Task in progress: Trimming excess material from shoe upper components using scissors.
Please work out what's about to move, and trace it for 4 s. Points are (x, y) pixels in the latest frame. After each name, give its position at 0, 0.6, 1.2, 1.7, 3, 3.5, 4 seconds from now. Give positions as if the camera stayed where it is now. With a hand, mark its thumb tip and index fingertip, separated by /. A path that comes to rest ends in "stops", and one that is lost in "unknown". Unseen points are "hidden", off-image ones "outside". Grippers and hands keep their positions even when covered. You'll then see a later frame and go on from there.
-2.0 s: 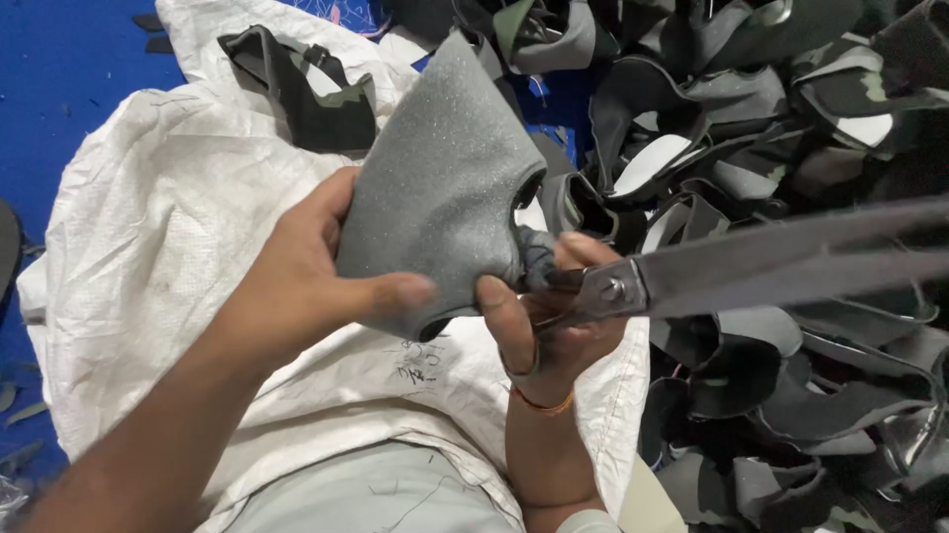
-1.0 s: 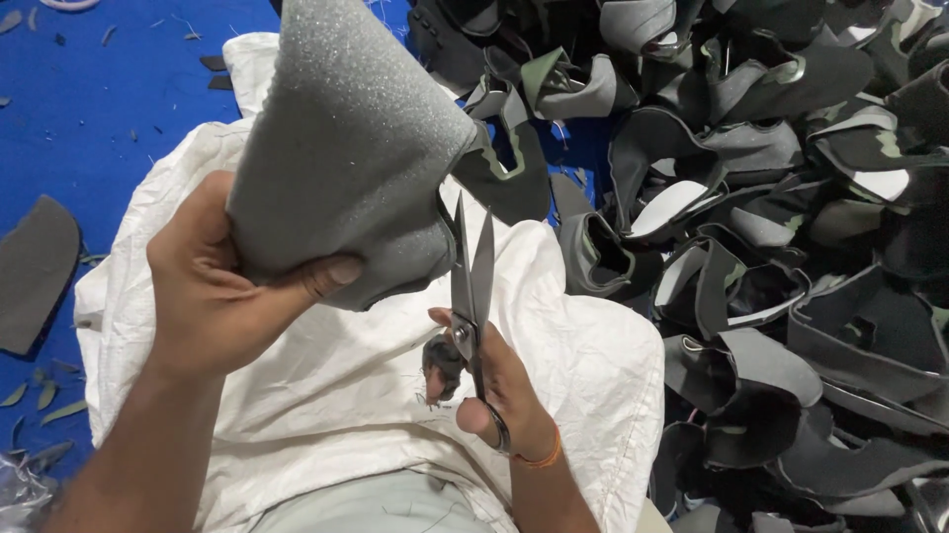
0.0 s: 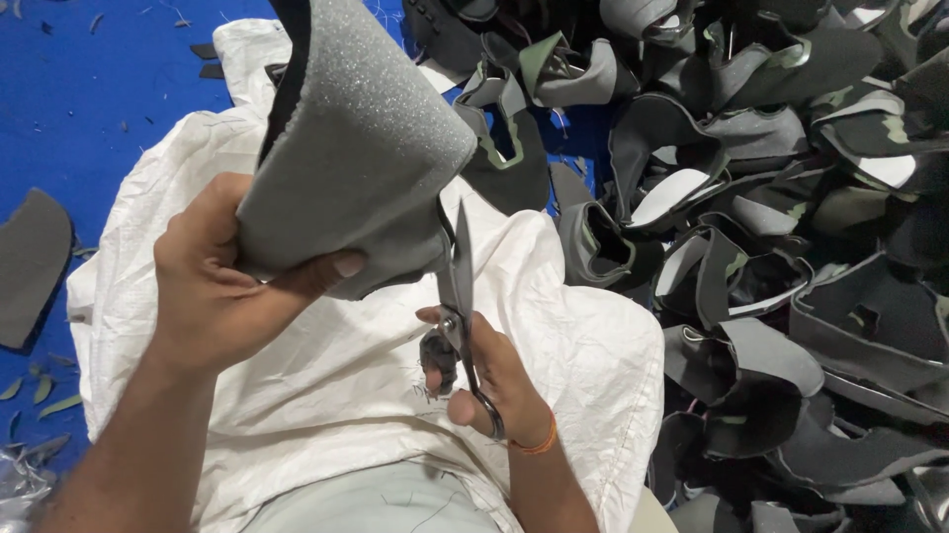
large metal scissors: (452, 323) (481, 298) (441, 310) (483, 259) (523, 298) (524, 226) (524, 169)
grey and black shoe upper: (353, 155) (300, 145) (312, 157) (398, 270) (200, 129) (365, 301) (426, 262)
left hand: (348, 263)/(307, 212) (319, 252)/(269, 174) (319, 279)/(282, 188) (363, 375)/(389, 316) (365, 330)/(347, 272) (140, 343)/(313, 304) (360, 268)/(427, 255)
right hand: (464, 411)/(428, 311) (419, 347)/(433, 319) (386, 373)/(401, 336) (443, 293)/(461, 255) (483, 363)/(463, 299) unknown

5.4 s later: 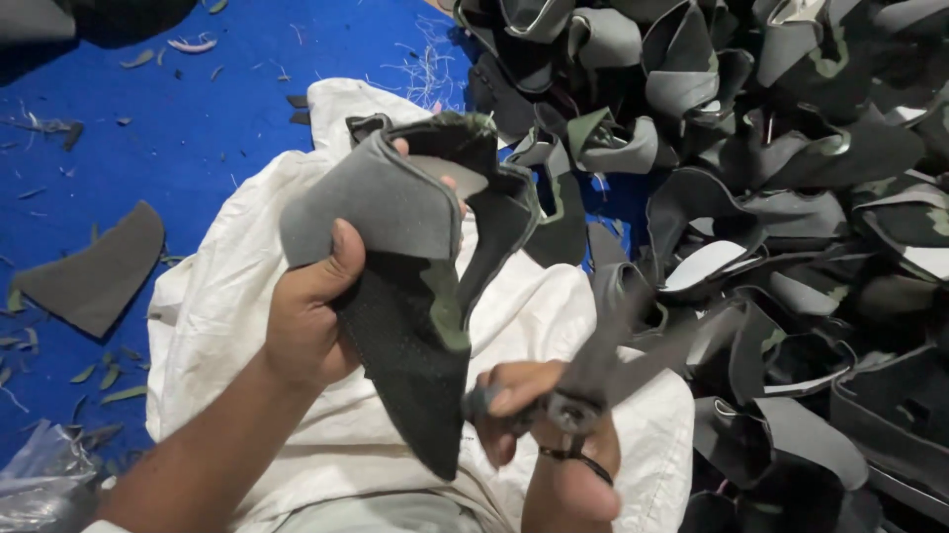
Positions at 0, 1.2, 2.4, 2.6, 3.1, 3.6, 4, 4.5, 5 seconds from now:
large metal scissors: (575, 407) (500, 361) (656, 261) (635, 271) (577, 279) (546, 309) (617, 374) (616, 432) (573, 446)
grey and black shoe upper: (415, 266) (412, 268) outside outside outside hidden hidden hidden hidden
grey and black shoe upper: (368, 130) (368, 130) (368, 130) (356, 163) (360, 174) (415, 374) (549, 319) (545, 351) (537, 356)
grey and black shoe upper: (553, 204) (553, 204) (553, 204) (553, 204) (553, 204) (435, 214) (489, 247) stops
left hand: (341, 219)/(396, 151) (332, 227)/(394, 155) (410, 164)/(404, 118) (407, 246)/(404, 219) (429, 176)/(407, 150) (470, 332)/(445, 324) (515, 283)/(540, 274) (546, 365)/(571, 285) (531, 379)/(565, 303)
right hand: (595, 508)/(506, 399) (542, 431)/(467, 401) (643, 262)/(626, 246) (605, 283)/(591, 270) (538, 298)/(550, 279) (503, 320)/(526, 287) (550, 363)/(597, 350) (629, 481)/(593, 444) (626, 480)/(550, 485)

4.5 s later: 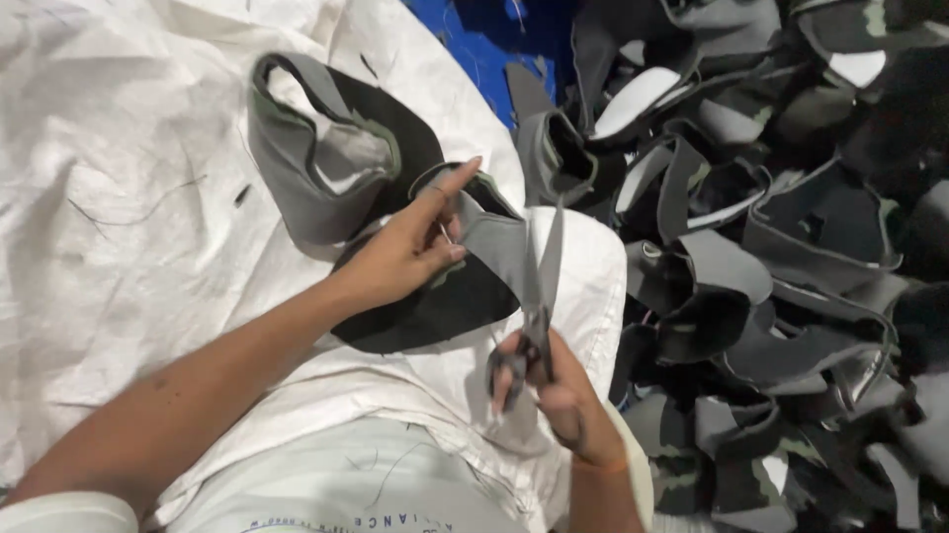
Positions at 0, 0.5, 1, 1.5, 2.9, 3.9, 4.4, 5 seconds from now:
large metal scissors: (537, 326) (494, 342) (558, 317) (486, 279) (493, 284) (458, 288) (458, 287) (453, 293)
grey and black shoe upper: (445, 266) (439, 265) (440, 265) (441, 275) (433, 274) (413, 270) (415, 267) (412, 261)
grey and black shoe upper: (338, 152) (338, 152) (338, 152) (344, 103) (364, 87) stops
left hand: (454, 263)/(468, 163) (441, 279)/(465, 187) (432, 298)/(452, 266) (441, 223)/(456, 166) (424, 235)/(419, 238) (402, 241)/(389, 239) (408, 199)/(425, 193) (406, 186)/(404, 188)
right hand: (555, 380)/(514, 338) (550, 371)/(477, 382) (505, 354)/(520, 326) (462, 318)/(475, 276) (468, 317)/(484, 279) (485, 315)/(441, 292) (490, 318)/(441, 293) (500, 323)/(434, 300)

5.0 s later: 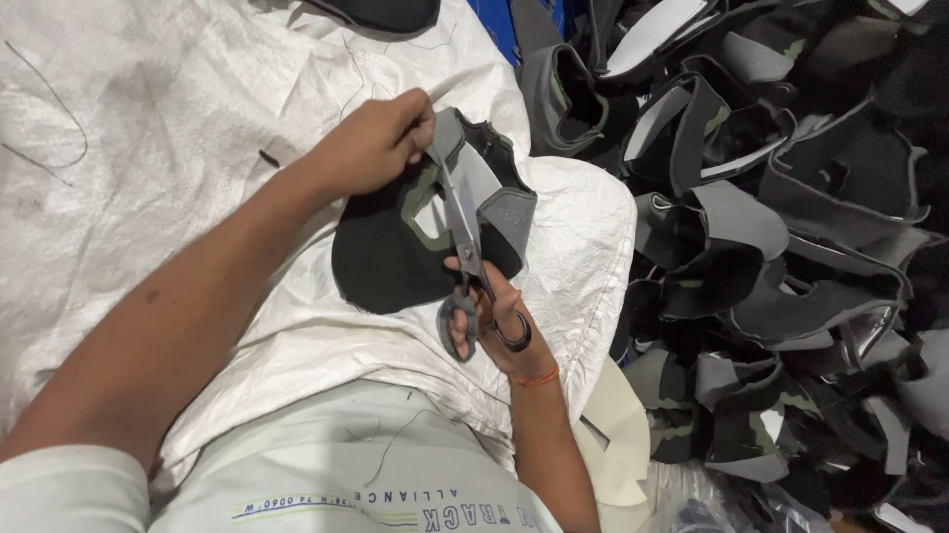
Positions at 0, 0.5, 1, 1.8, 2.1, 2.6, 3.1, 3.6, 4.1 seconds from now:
large metal scissors: (470, 258) (479, 240) (521, 251) (517, 124) (493, 100) (541, 132) (521, 122) (660, 22) (398, 155)
grey and black shoe upper: (426, 219) (442, 216) (434, 221) (441, 233) (443, 238) (472, 220) (416, 231) outside outside
left hand: (422, 133)/(420, 134) (416, 162)/(415, 157) (452, 166)/(413, 137) (428, 209)/(414, 199) (431, 214)/(402, 154) (437, 196)/(425, 160) (474, 220)/(490, 204) outside outside
right hand: (520, 294)/(448, 262) (511, 279)/(457, 261) (487, 294)/(494, 237) (486, 159)/(512, 148) (459, 142)/(489, 121) (508, 134)/(546, 111) (456, 158)/(481, 125) (596, 155)/(587, 23) (622, 212)/(331, 205)

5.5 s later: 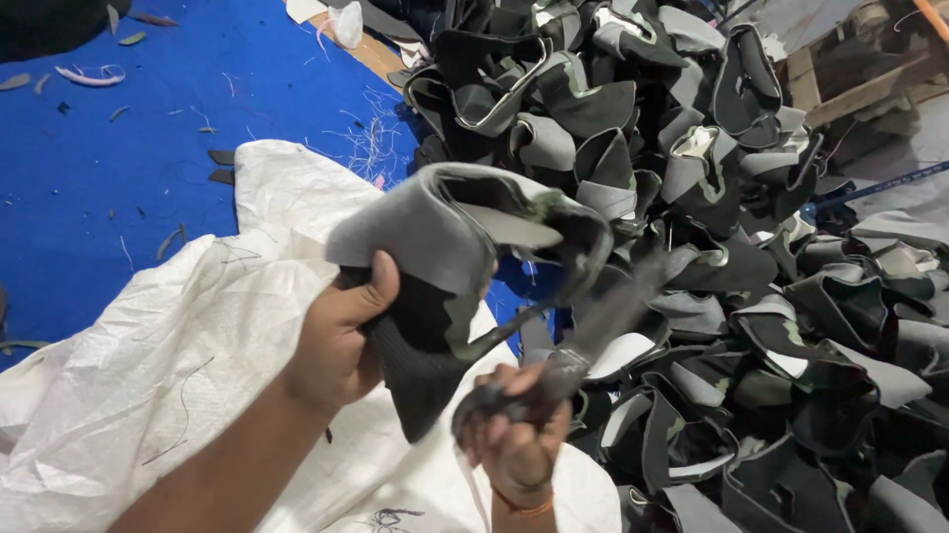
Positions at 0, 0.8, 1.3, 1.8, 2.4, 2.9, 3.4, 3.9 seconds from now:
large metal scissors: (560, 373) (648, 366) (716, 370) (485, 432) (511, 405) (534, 391) (544, 385) (654, 407)
grey and black shoe upper: (445, 281) (557, 311) (557, 282) (693, 308) (673, 317) (654, 332) (647, 326) (564, 329)
left hand: (378, 254)/(449, 258) (499, 377)/(518, 324) (463, 328)/(475, 298) (454, 309)/(459, 252) (453, 306)/(455, 258) (471, 316)/(471, 266) (462, 320)/(467, 276) (433, 419)/(485, 356)
right hand: (510, 437)/(496, 393) (541, 362)/(587, 330) (572, 366)/(609, 354) (511, 526)/(445, 429) (460, 418)/(521, 388) (482, 392)/(523, 401) (485, 395)/(511, 391) (543, 400)/(585, 371)

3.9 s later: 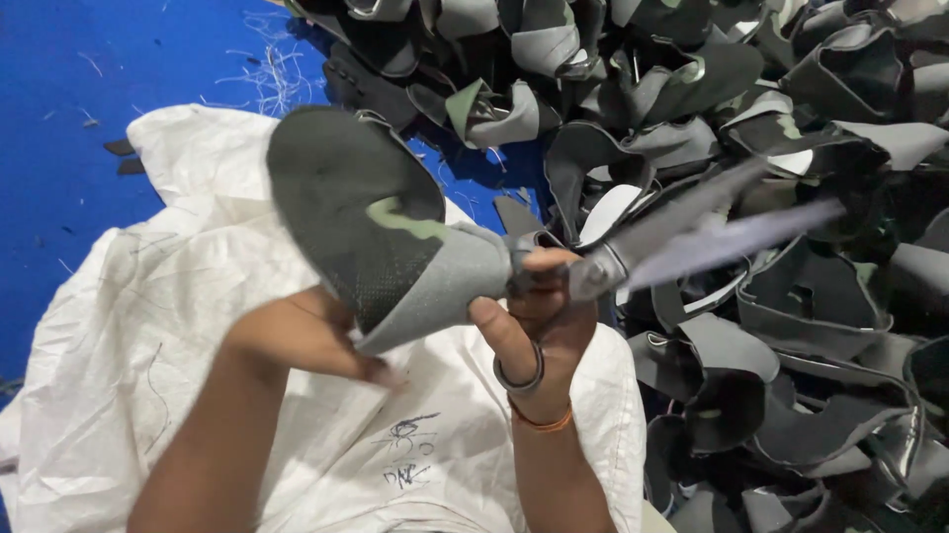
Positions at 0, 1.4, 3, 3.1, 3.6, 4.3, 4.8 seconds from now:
large metal scissors: (596, 272) (444, 405) (516, 272) (539, 258) (588, 271) (569, 282) (549, 267)
grey and black shoe upper: (389, 230) (217, 196) outside outside outside outside hidden
grey and black shoe upper: (284, 216) (284, 216) (284, 216) (284, 216) (284, 216) (318, 205) (395, 215)
left hand: (377, 363)/(415, 282) (317, 289)/(342, 202) outside outside outside (396, 250)/(354, 183) (372, 242)/(397, 200)
right hand: (478, 306)/(518, 260) (509, 446)/(417, 438) (488, 313)/(491, 296) (493, 278)/(495, 265) (546, 268)/(543, 274) (540, 297)/(547, 291) (500, 308)/(520, 268)

